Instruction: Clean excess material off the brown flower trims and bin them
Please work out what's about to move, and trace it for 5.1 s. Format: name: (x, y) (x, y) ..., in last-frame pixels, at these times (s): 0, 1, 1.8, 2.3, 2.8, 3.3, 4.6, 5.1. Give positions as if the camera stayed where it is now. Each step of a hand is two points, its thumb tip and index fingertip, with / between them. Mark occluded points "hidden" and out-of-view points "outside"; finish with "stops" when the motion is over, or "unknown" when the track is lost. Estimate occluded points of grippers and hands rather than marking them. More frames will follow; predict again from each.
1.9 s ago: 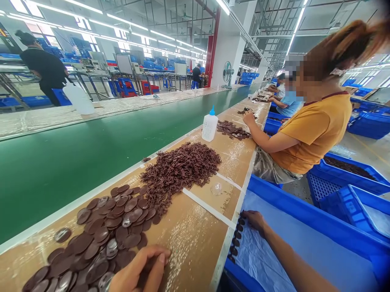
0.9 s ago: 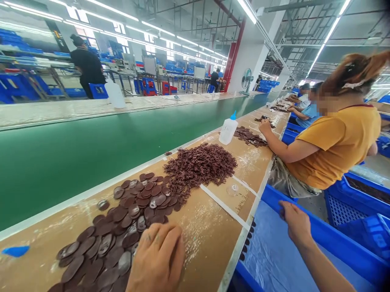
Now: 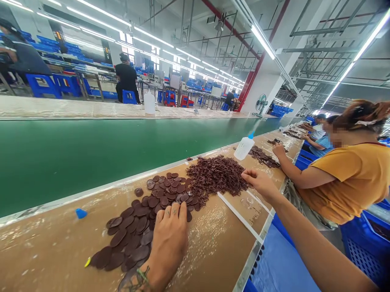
brown flower trim: (243, 174) (221, 243) (260, 202) (255, 202) (255, 202) (256, 202) (279, 212) (285, 219)
brown oval disc: hidden (202, 246) (205, 255) (204, 254) (205, 255) (205, 255) hidden hidden
left hand: (180, 221)/(185, 208) (217, 239)/(220, 260) (216, 247)/(212, 267) (215, 249)/(211, 265) stops
right hand: (240, 175)/(243, 179) (226, 245)/(216, 239) (261, 199)/(260, 200) (255, 200)/(254, 201) (255, 200)/(254, 200) (256, 199)/(256, 200) (280, 210)/(275, 214) (289, 217)/(286, 225)

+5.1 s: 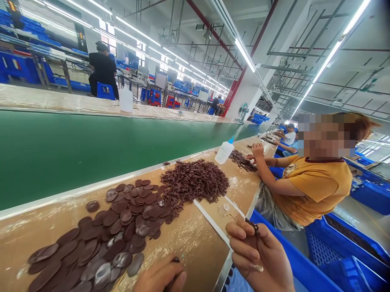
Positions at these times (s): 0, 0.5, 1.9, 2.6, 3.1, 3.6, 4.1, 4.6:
brown flower trim: (254, 228) (239, 232) hidden hidden (173, 257) stops
brown oval disc: hidden (174, 261) hidden hidden (162, 251) (164, 250) (164, 253) (166, 255)
right hand: (258, 226)/(255, 234) (241, 228)/(237, 238) unknown

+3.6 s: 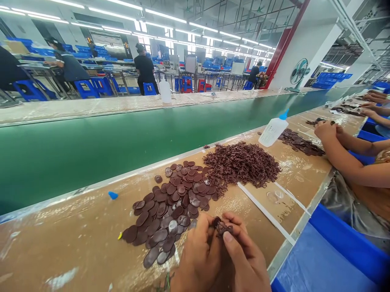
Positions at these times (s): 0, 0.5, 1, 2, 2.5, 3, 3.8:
left hand: (220, 228)/(221, 231) (218, 232)/(221, 232) (219, 234)/(224, 232) (222, 241)/(221, 239) (225, 244)/(227, 235) (224, 243)/(230, 233) (226, 242)/(233, 230)
right hand: (227, 234)/(220, 232) (225, 231)/(218, 224) (227, 231)/(221, 222) (229, 235)/(222, 226) (230, 236)/(223, 225) (230, 234)/(224, 226) (231, 236)/(225, 231)

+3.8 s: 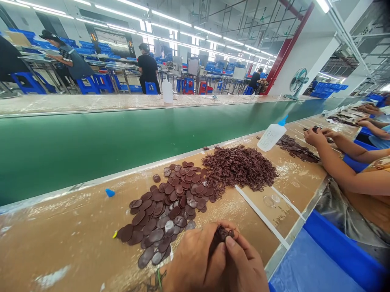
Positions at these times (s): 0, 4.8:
left hand: (222, 244)/(230, 231) (177, 222)/(185, 220)
right hand: (227, 237)/(221, 233) (244, 191)/(242, 189)

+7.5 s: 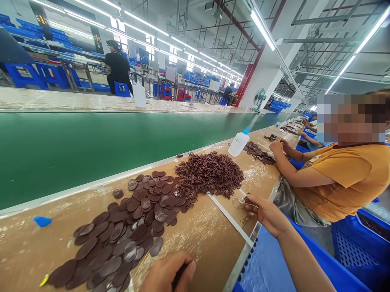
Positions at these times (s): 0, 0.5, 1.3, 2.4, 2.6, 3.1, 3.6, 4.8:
brown flower trim: (247, 199) (246, 199) (246, 199) (245, 198) (245, 198) (245, 198) (246, 198) (272, 226)
right hand: (246, 196)/(246, 199) (246, 197)/(246, 199) (245, 196)/(245, 198) (245, 196)/(245, 198) (244, 195)/(245, 197) (244, 196)/(245, 197) (246, 195)/(247, 196) (274, 226)/(275, 235)

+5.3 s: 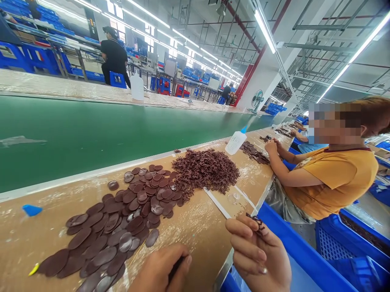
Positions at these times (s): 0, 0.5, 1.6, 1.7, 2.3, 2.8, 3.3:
brown flower trim: (256, 222) (243, 200) (248, 201) (243, 215) (221, 237) (223, 244) (230, 249)
brown oval disc: hidden (176, 269) (178, 260) (181, 248) (182, 251) (185, 249) (186, 257)
right hand: (260, 226)/(260, 234) (243, 198)/(242, 202) (248, 202)/(247, 206) (245, 213)/(242, 220) (224, 234)/(217, 242) (231, 248)/(226, 254) (237, 260)/(234, 266)

